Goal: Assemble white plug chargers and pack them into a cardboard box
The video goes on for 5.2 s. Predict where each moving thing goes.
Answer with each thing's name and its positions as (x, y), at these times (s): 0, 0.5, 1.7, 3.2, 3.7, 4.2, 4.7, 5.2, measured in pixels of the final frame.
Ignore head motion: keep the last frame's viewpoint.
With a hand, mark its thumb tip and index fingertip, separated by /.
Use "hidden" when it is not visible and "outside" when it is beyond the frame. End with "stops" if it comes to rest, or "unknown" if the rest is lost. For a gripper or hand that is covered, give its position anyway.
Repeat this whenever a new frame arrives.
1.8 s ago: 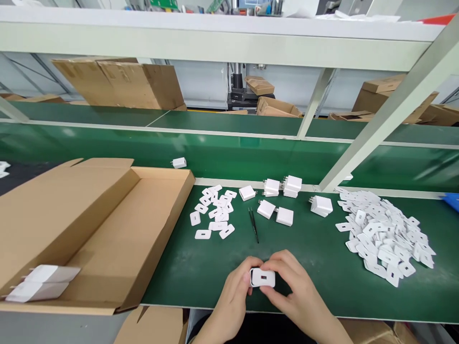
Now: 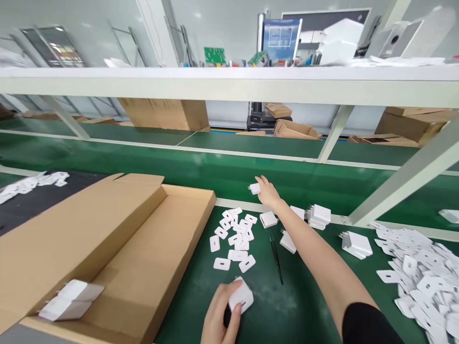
white plug charger: (241, 296) (239, 296) outside (101, 279) hidden hidden hidden hidden
white plug charger: (255, 188) (266, 214) (271, 217) stops
white plug charger: (288, 243) (288, 243) (288, 243) (288, 243) (288, 243) (288, 243) (288, 243) (321, 263)
white slotted cover plate: (244, 304) (242, 304) outside hidden hidden hidden hidden hidden
bunch of white cover plates: hidden hidden hidden hidden (447, 334) (421, 317) (369, 296) (399, 321)
left hand: (236, 301)/(241, 286) (237, 296)/(243, 284) outside (116, 270)/(112, 270) unknown
right hand: (257, 193)/(254, 182) (270, 216)/(264, 208) outside/(278, 333) (288, 318)/(281, 301) outside (401, 309)/(413, 292) (343, 280)/(344, 265) (349, 275)/(349, 267)

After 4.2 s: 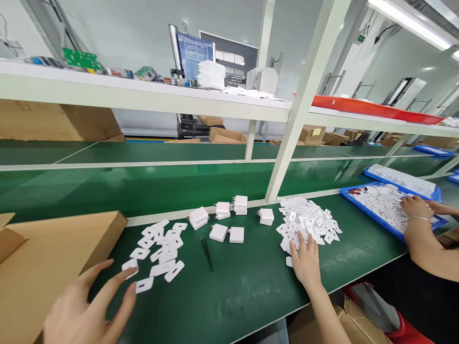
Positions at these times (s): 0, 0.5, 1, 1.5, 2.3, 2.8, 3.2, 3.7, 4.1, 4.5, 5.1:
white plug charger: (237, 234) (237, 234) (240, 236) (211, 270) (214, 284) (215, 285) (215, 287) (216, 285) (217, 277) (224, 277) (228, 254)
bunch of white cover plates: (296, 243) (262, 241) (260, 243) (269, 235) stops
white slotted cover plate: hidden hidden hidden (257, 235) (235, 265) (218, 283) (218, 289) (219, 289) (220, 285) (225, 282) hidden
right hand: (291, 244)/(298, 232) (259, 242)/(262, 232) (262, 237)/(263, 231) (258, 230)/(257, 236) (239, 261)/(237, 259) (221, 277)/(218, 266) (220, 270)/(207, 272) (221, 267)/(209, 274) (221, 270)/(215, 269) (226, 271)/(223, 273) (245, 233)/(244, 231)

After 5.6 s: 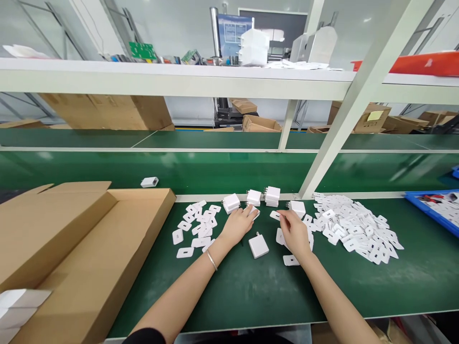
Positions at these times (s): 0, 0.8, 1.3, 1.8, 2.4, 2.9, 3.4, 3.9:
white plug charger: (253, 213) (260, 233) (255, 226) (244, 224) (248, 225) (256, 231) (263, 241) (255, 237)
white slotted cover plate: (276, 216) (269, 224) (257, 225) (246, 228) (248, 230) (257, 237) hidden hidden
left hand: (251, 220)/(258, 212) (255, 240)/(262, 224) (252, 228)/(261, 221) (241, 227)/(246, 217) (246, 231)/(251, 224) (255, 241)/(255, 229) (265, 255)/(262, 230) (250, 247)/(252, 225)
right hand: (282, 216)/(275, 214) (275, 218)/(271, 217) (262, 220)/(266, 225) (250, 221)/(247, 217) (251, 230)/(249, 221) (257, 240)/(254, 224) (270, 251)/(264, 234) (263, 248)/(256, 231)

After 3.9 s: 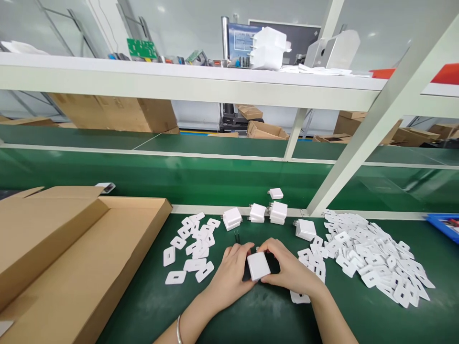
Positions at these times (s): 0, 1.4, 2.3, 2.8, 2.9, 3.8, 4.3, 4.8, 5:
white plug charger: (232, 216) (241, 254) (212, 245) (190, 242) (193, 246) (203, 255) (203, 254) (204, 255) (203, 258)
black tweezers: (237, 238) (237, 238) (237, 238) (230, 262) (219, 252) (141, 255) (147, 257) (153, 250) (164, 250)
white slotted cover plate: hidden (282, 248) (265, 242) (258, 239) stops
left hand: (252, 276)/(255, 248) (239, 258)/(244, 243) (216, 249)/(220, 234) (195, 254)/(204, 236) (196, 258)/(206, 241) (207, 259)/(213, 253) stops
right hand: (267, 280)/(260, 258) (278, 247)/(280, 241) (264, 240)/(259, 235) (228, 250)/(227, 249) (230, 241)/(227, 244) (220, 257)/(203, 259) (218, 260)/(199, 261) (222, 257)/(209, 260) (221, 259)/(210, 263)

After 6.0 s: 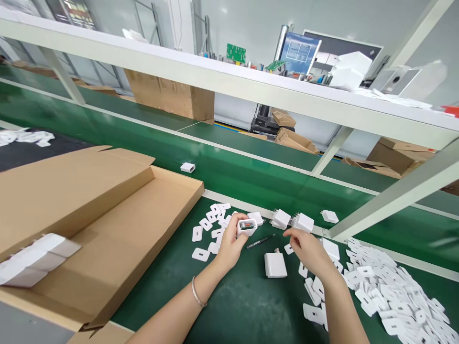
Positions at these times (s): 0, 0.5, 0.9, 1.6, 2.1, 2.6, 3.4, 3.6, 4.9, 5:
white plug charger: (247, 226) (261, 242) (265, 252) (269, 251) (275, 260) (280, 262) (270, 262) (270, 262) hidden hidden
white plug charger: (256, 218) (256, 218) (256, 218) (256, 218) (256, 218) (256, 218) (254, 221) (256, 219) (283, 272) (285, 275)
white slotted cover plate: (289, 248) (293, 246) (273, 254) (280, 260) (287, 271) hidden hidden hidden hidden hidden
white slotted cover plate: hidden hidden hidden hidden hidden hidden (299, 266) (302, 258) (286, 278) (288, 283)
left hand: (246, 236)/(249, 222) (253, 235)/(263, 236) (264, 248)/(269, 243) (266, 254)/(276, 242) (272, 266)/(286, 255) (281, 273)/(288, 252) (257, 224)/(252, 217) (262, 225)/(256, 214) (277, 269)/(289, 262) (278, 275)/(291, 266)
right hand: (295, 238)/(283, 236) (290, 249)/(289, 246) (272, 257)/(267, 246) (277, 249)/(271, 241) (279, 267)/(277, 249) (286, 273)/(282, 251) (303, 267)/(303, 269) (309, 260)/(303, 263) (291, 277)/(286, 258) (298, 271)/(284, 258)

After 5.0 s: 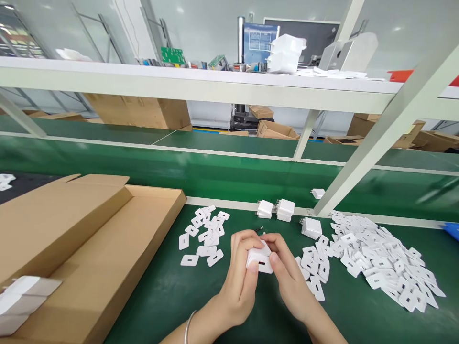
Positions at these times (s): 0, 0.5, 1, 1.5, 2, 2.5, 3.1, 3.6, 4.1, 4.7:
white plug charger: (260, 257) (267, 252) (263, 243) stops
white plug charger: (265, 206) (265, 206) (265, 206) (265, 206) (266, 205) (234, 216) (231, 228) (233, 251) (236, 257) (211, 253)
black tweezers: (260, 230) (260, 230) (260, 230) (260, 230) (260, 230) (260, 230) (260, 230) (260, 230) (260, 230) (246, 234)
white slotted cover plate: hidden hidden hidden hidden hidden hidden hidden (312, 264) (292, 263) (291, 250)
left hand: (251, 258)/(263, 247) (258, 253)/(273, 245) (262, 251)/(266, 240) (255, 216)/(258, 206) (269, 214)/(271, 202) (241, 216)/(241, 209) (233, 228)/(234, 217) (214, 245)/(244, 236) (227, 263)/(247, 243) (217, 257)/(218, 241)
right hand: (268, 250)/(259, 242) (277, 252)/(268, 242) (269, 249)/(264, 229) (296, 256)/(296, 252) (279, 267)/(277, 241) (255, 258)/(252, 238) (294, 243)/(287, 239) (307, 264)/(309, 263) (291, 263)/(289, 261) (257, 233)/(253, 232)

